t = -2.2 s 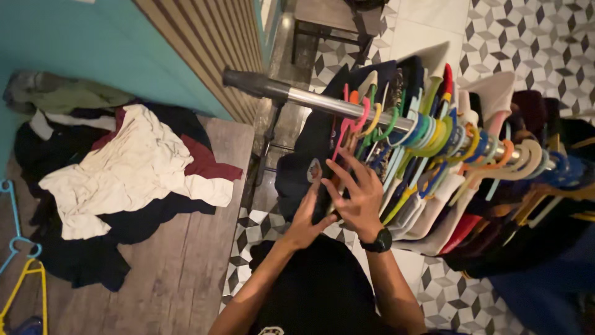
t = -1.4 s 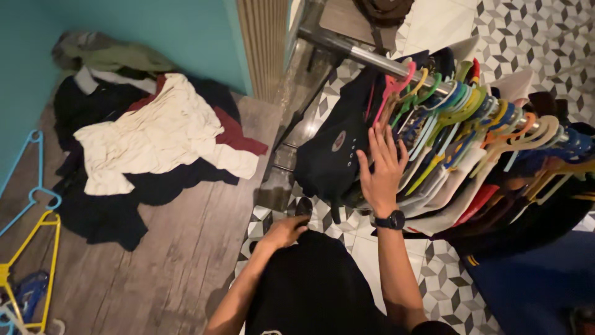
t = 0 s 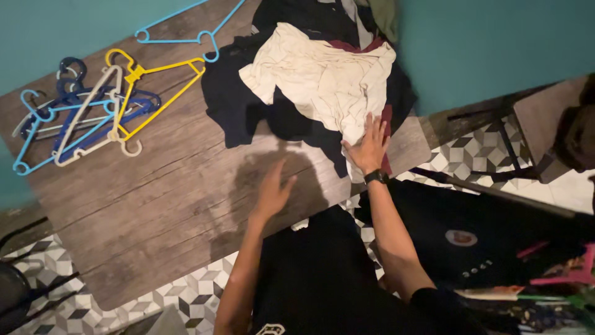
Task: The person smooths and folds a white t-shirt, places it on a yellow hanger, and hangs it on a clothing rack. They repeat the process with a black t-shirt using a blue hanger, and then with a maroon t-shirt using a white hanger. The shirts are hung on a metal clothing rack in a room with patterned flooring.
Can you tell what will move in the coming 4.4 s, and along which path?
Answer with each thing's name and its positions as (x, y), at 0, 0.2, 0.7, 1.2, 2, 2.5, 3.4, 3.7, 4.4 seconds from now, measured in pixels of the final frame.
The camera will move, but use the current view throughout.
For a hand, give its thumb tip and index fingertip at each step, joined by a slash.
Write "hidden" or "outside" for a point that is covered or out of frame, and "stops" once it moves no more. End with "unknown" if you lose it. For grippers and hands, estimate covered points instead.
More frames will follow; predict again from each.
white t-shirt: (325, 79) (325, 79) (325, 79) (324, 78) (310, 81) (296, 96) (286, 92) (271, 112) (236, 171)
left hand: (295, 176)/(287, 157) (324, 145)/(316, 125) (376, 107)/(379, 85) (360, 111)/(360, 104) (297, 118)/(295, 108) (268, 141)/(268, 149) (282, 174)/(277, 166) (241, 182)/(240, 177) (166, 207)/(155, 205)
right hand: (342, 144)/(371, 113) (340, 140)/(368, 113) (345, 137)/(367, 110) (344, 137)/(369, 109) (364, 123)/(373, 105) (326, 142)/(342, 104) (287, 90)/(291, 79) (280, 114)/(283, 100) (188, 185)/(196, 170)

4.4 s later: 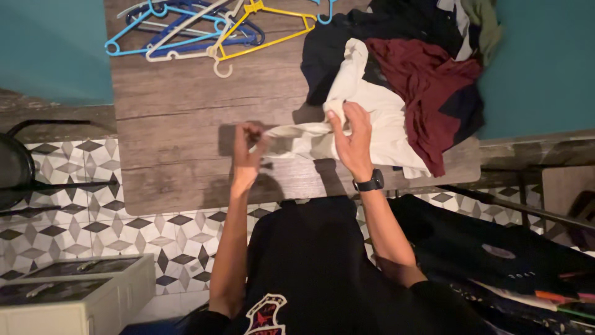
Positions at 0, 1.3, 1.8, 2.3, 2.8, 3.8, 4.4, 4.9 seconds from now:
white t-shirt: (358, 126) (319, 141) (320, 142) (227, 149) (267, 150) (328, 136) (317, 142) (274, 142)
left hand: (268, 138)/(258, 132) (311, 137)/(298, 103) (274, 120)/(281, 124) (113, 121)/(116, 109) (287, 122)/(276, 110) (292, 125)/(280, 108) (239, 146)/(236, 145) (190, 137)/(186, 146)
right hand: (329, 114)/(339, 104) (350, 114)/(347, 106) (369, 124)/(378, 111) (393, 141)/(410, 128) (303, 150)/(294, 138) (368, 109)/(359, 100) (379, 118)/(376, 107) (344, 113)/(340, 109)

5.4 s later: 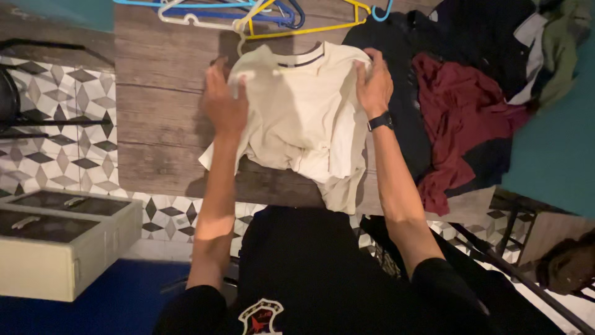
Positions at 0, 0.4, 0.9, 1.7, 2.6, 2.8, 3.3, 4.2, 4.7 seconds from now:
white t-shirt: (296, 116) (298, 114) (304, 120) (298, 131) (290, 127) (289, 131) (287, 135) (298, 132) (296, 125)
left hand: (243, 80)/(224, 62) (282, 172)/(280, 150) (286, 171)/(290, 164) (280, 180)/(249, 167) (284, 162)/(278, 166) (265, 157)/(266, 160) (274, 160)/(265, 158) (284, 157)/(276, 146) (275, 174)/(276, 168)
right hand: (358, 62)/(367, 50) (345, 165)/(366, 154) (339, 205)/(352, 188) (361, 208)/(362, 200) (355, 212)/(351, 204) (353, 209)/(353, 204) (337, 221)/(349, 214) (357, 179)/(379, 165) (331, 190)/(336, 188)

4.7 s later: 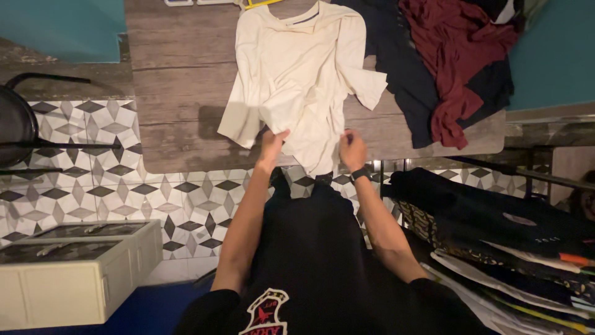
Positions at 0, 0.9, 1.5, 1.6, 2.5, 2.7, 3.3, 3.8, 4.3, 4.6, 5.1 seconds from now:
white t-shirt: (297, 82) (307, 93) (302, 95) (301, 96) (286, 93) (285, 87) (294, 91) (294, 101) stops
yellow hanger: (262, 3) (262, 3) (262, 3) (262, 3) (262, 3) (262, 3) (262, 3) (262, 3) outside outside (325, 54)
left hand: (288, 131)/(287, 129) (290, 156)/(278, 142) (274, 153)/(256, 148) (264, 155)/(244, 148) (227, 94)/(210, 87) (256, 79)/(241, 61) (266, 61)/(252, 42) (264, 56)/(251, 38) (262, 54)/(248, 36) (262, 56)/(249, 36) (266, 60)/(251, 39)
right hand: (342, 133)/(346, 132) (369, 125)/(370, 125) (350, 130)/(361, 115) (329, 138)/(344, 114) (328, 118)/(344, 100) (340, 96)/(354, 73) (389, 48)/(398, 28) outside outside outside (356, 65)/(355, 65)

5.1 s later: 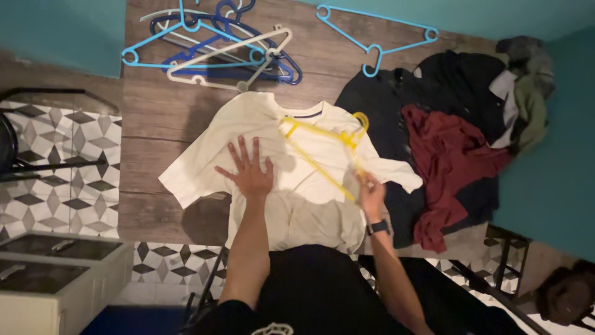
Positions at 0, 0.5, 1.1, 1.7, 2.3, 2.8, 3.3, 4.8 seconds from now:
white t-shirt: (290, 169) (290, 169) (290, 169) (290, 169) (290, 169) (290, 169) (279, 170) (277, 170)
yellow hanger: (333, 154) (324, 190) (322, 194) (322, 189) (331, 190) (346, 180) (365, 178) (301, 99)
left hand: (267, 159)/(255, 138) (241, 184)/(231, 162) (243, 236)/(236, 216) (275, 227)/(262, 203) (285, 225)/(272, 203) (284, 179)/(272, 162) (317, 152)/(313, 124) (320, 162)/(322, 136)
right hand: (361, 176)/(361, 173) (342, 215)/(341, 214) (332, 222)/(338, 221) (334, 222)/(341, 219) (344, 196)/(351, 191) (362, 185)/(360, 181) (385, 186)/(387, 181) (328, 129)/(329, 120)

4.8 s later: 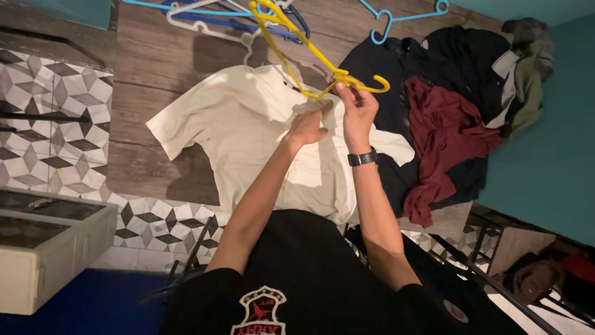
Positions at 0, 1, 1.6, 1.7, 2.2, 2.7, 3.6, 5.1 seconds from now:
white t-shirt: (274, 144) (282, 151) (286, 150) (285, 150) (288, 151) (290, 156) (292, 153) (310, 146)
yellow hanger: (311, 58) (322, 107) (338, 125) (338, 124) (340, 127) (350, 125) (348, 130) (379, 128)
left hand: (323, 132)/(327, 105) (310, 134)/(308, 136) (283, 119)/(278, 95) (282, 113)/(282, 92) (280, 114)/(285, 98) (315, 130)/(314, 118) (300, 120)/(306, 112) (301, 128)/(310, 115)
right hand: (340, 86)/(342, 78) (347, 118)/(347, 112) (365, 142)/(366, 136) (366, 142)/(367, 136) (364, 144)/(365, 138) (368, 134)/(371, 132) (367, 140)/(372, 134) (405, 156)/(409, 149)

